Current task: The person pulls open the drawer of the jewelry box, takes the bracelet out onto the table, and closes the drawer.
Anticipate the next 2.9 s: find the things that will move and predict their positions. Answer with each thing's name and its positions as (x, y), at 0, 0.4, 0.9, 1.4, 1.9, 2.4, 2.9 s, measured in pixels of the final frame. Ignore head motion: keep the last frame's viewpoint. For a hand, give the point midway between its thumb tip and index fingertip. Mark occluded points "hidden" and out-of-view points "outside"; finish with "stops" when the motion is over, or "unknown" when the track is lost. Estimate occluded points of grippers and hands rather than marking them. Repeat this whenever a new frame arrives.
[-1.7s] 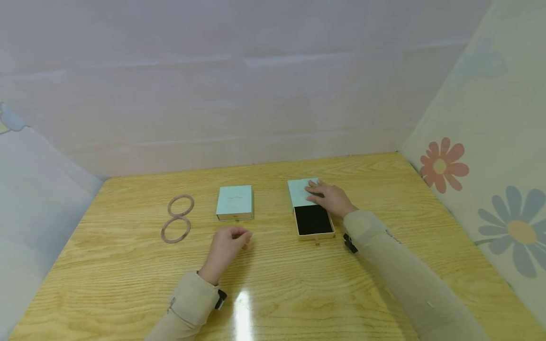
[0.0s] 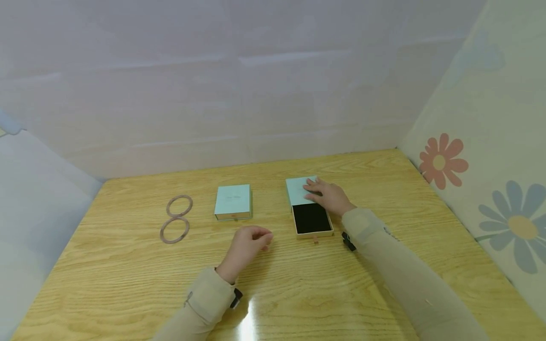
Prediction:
left hand: (278, 237) (286, 240) (294, 240) (304, 244) (312, 246) (315, 244) (321, 240)

